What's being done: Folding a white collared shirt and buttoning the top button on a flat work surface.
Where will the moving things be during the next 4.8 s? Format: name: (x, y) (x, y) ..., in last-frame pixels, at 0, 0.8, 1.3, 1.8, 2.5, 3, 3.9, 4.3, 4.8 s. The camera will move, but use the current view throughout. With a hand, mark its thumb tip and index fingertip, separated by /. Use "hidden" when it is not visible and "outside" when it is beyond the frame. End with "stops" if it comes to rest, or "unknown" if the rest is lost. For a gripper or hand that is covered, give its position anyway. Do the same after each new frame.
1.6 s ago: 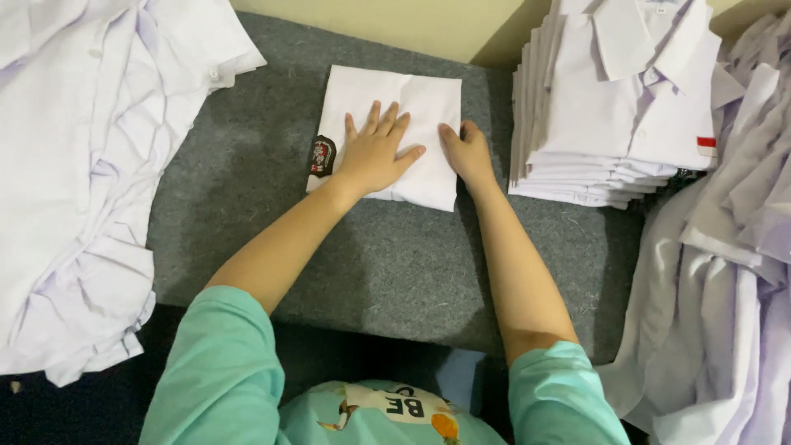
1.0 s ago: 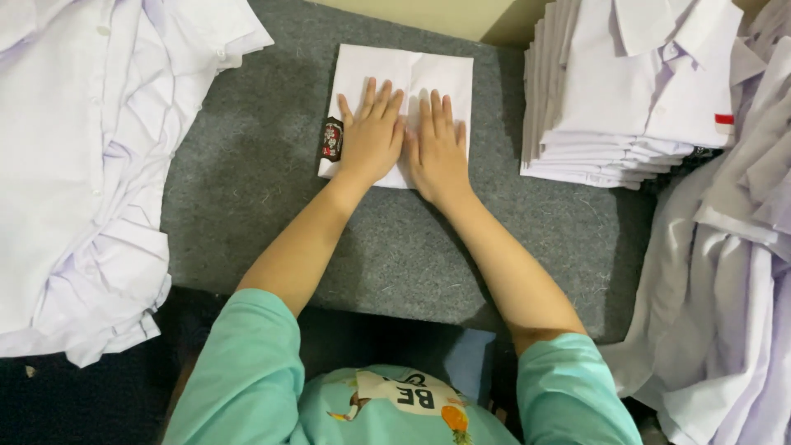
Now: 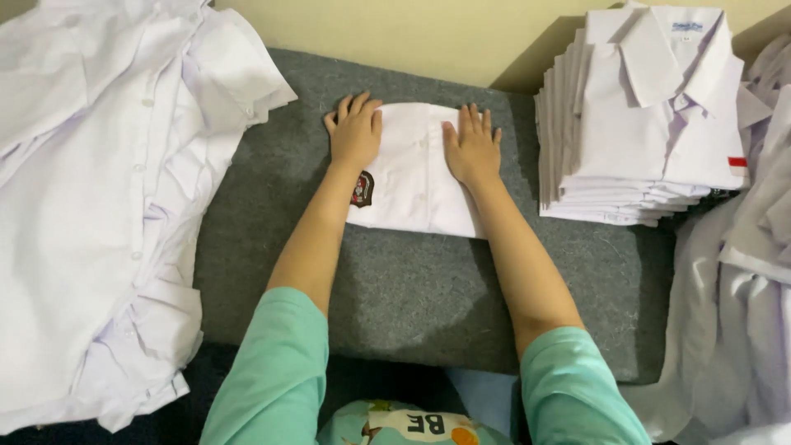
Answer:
left hand: (379, 114)/(379, 105) (369, 101)/(364, 110) (356, 101)/(362, 112) (362, 101)/(363, 102) (432, 134)/(433, 113) (430, 143)/(432, 121) (431, 144)/(432, 122) (418, 132)/(414, 118) (431, 144)/(435, 129)
right hand: (445, 122)/(463, 110) (487, 114)/(488, 124) (481, 111)/(485, 119) (486, 115)/(488, 121) (477, 104)/(472, 107) (428, 190)/(426, 176) (432, 211)/(435, 209) (519, 154)/(515, 157) (411, 209)/(427, 164)

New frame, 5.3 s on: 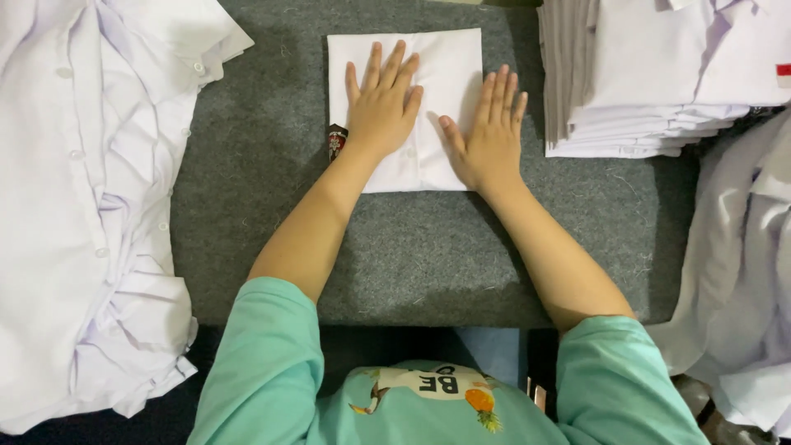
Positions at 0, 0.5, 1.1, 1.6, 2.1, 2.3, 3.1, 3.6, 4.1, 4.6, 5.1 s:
left hand: (419, 88)/(416, 56) (407, 71)/(402, 46) (337, 58)/(330, 76) (325, 48)/(320, 63) (333, 45)/(328, 51) (335, 42)/(334, 54) (327, 43)/(319, 27) (328, 41)/(319, 33) (326, 38)/(320, 31) (326, 39)/(324, 31) (335, 40)/(329, 30)
right hand: (444, 116)/(493, 74) (426, 126)/(471, 88) (421, 136)/(435, 82) (479, 87)/(506, 55) (480, 45)/(479, 62) (475, 40)/(481, 60) (479, 35)/(479, 25) (480, 39)/(478, 27) (418, 59)/(400, 59) (369, 144)/(379, 146) (445, 50)/(445, 53)

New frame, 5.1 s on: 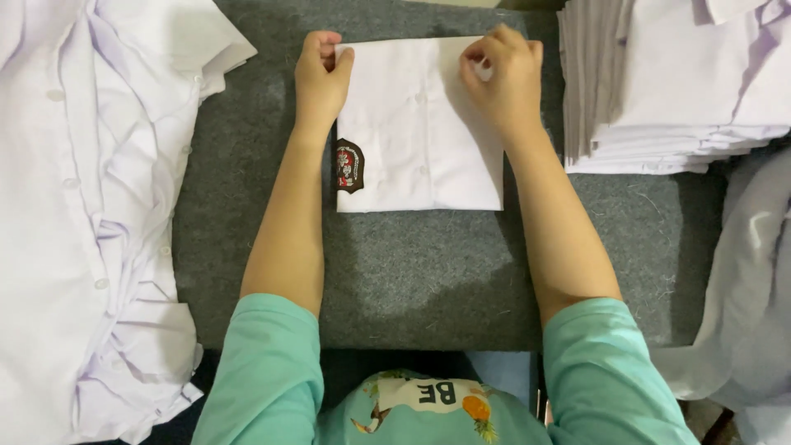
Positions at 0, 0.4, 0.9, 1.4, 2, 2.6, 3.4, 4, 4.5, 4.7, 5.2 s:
folded white collared shirt: (419, 126) (418, 124) (417, 130) (340, 228) (428, 263) (441, 292) (451, 279) (451, 291) (451, 292) (451, 285) (451, 263)
left hand: (347, 50)/(340, 40) (365, 102)/(340, 123) (362, 128)/(336, 143) (320, 181)/(322, 189) (527, 258)/(511, 250) (385, 315)/(366, 281) (387, 319)/(372, 314) (377, 361)/(372, 337) (357, 318)/(354, 315) (376, 283)/(368, 268) (374, 238)/(356, 199)
right hand: (465, 64)/(466, 67) (489, 51)/(489, 51) (457, 73)/(460, 54) (350, 228)/(332, 181) (528, 248)/(492, 234) (510, 294)/(535, 257) (528, 319)/(539, 322) (537, 349)/(547, 331) (551, 329)/(557, 319) (548, 281)/(549, 269) (523, 229)/(526, 215)

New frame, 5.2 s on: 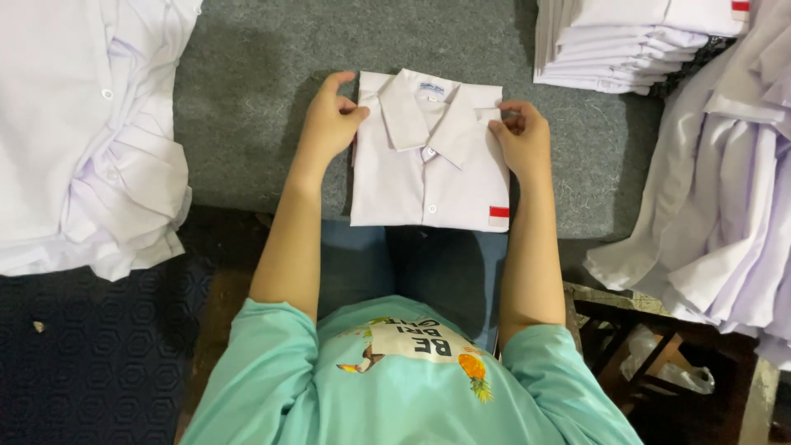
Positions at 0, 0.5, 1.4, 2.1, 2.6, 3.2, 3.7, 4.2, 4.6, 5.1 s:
left hand: (366, 109)/(352, 76) (362, 154)/(342, 108) (355, 157)/(352, 124) (353, 159)/(353, 129) (383, 149)/(378, 127) (410, 161)/(412, 148) (387, 129)/(379, 108) (380, 105)/(379, 100) (377, 107)/(379, 90) (381, 93)/(383, 91)
right hand: (494, 123)/(498, 109) (407, 167)/(401, 157) (411, 178)/(414, 178) (467, 166)/(462, 168) (505, 139)/(508, 148) (423, 137)/(430, 139) (578, 130)/(567, 148) (495, 115)/(494, 112) (495, 109)/(496, 97) (494, 99)/(493, 98)

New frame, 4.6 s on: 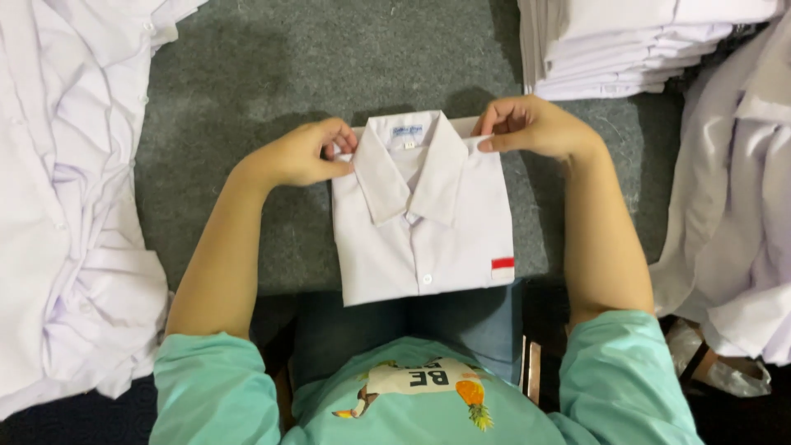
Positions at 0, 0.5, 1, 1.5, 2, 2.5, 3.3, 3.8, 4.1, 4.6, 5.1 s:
folded white collared shirt: (420, 206) (421, 207) (422, 208) (422, 206) (421, 205) (421, 203) (421, 205) (421, 206) (421, 204) (421, 178) (416, 178)
left hand: (347, 171)/(348, 148) (348, 157)/(350, 153) (346, 161)/(350, 157) (337, 156)/(341, 139) (338, 164)/(332, 174) (341, 155)/(335, 164) (338, 153)/(347, 151) (338, 156)/(334, 148) (331, 129)/(332, 119) (329, 98)/(329, 99) (335, 150)/(328, 169)
right hand: (479, 152)/(478, 138) (477, 137)/(475, 135) (476, 132)/(472, 133) (493, 125)/(493, 128) (492, 152)/(496, 161) (493, 146)/(497, 154) (495, 147)/(493, 156) (492, 150)/(493, 149) (487, 120)/(490, 114) (497, 92)/(504, 93) (510, 105)/(515, 120)

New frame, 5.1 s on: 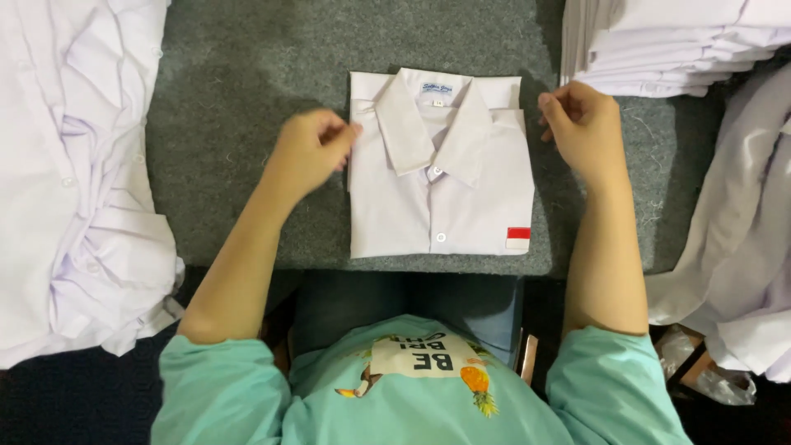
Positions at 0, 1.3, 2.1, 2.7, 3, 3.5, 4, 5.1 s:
left hand: (358, 129)/(349, 148) (353, 253)/(343, 216) (439, 243)/(439, 193) (346, 182)/(330, 170) (356, 191)/(349, 182) (350, 188)/(354, 180) (351, 190)/(351, 187) (358, 182)/(361, 192)
right hand: (546, 97)/(549, 114) (516, 253)/(530, 212) (442, 234)/(447, 192) (543, 186)/(539, 179) (533, 185)/(530, 187) (534, 183)/(527, 179) (527, 179)/(525, 181) (560, 159)/(532, 182)

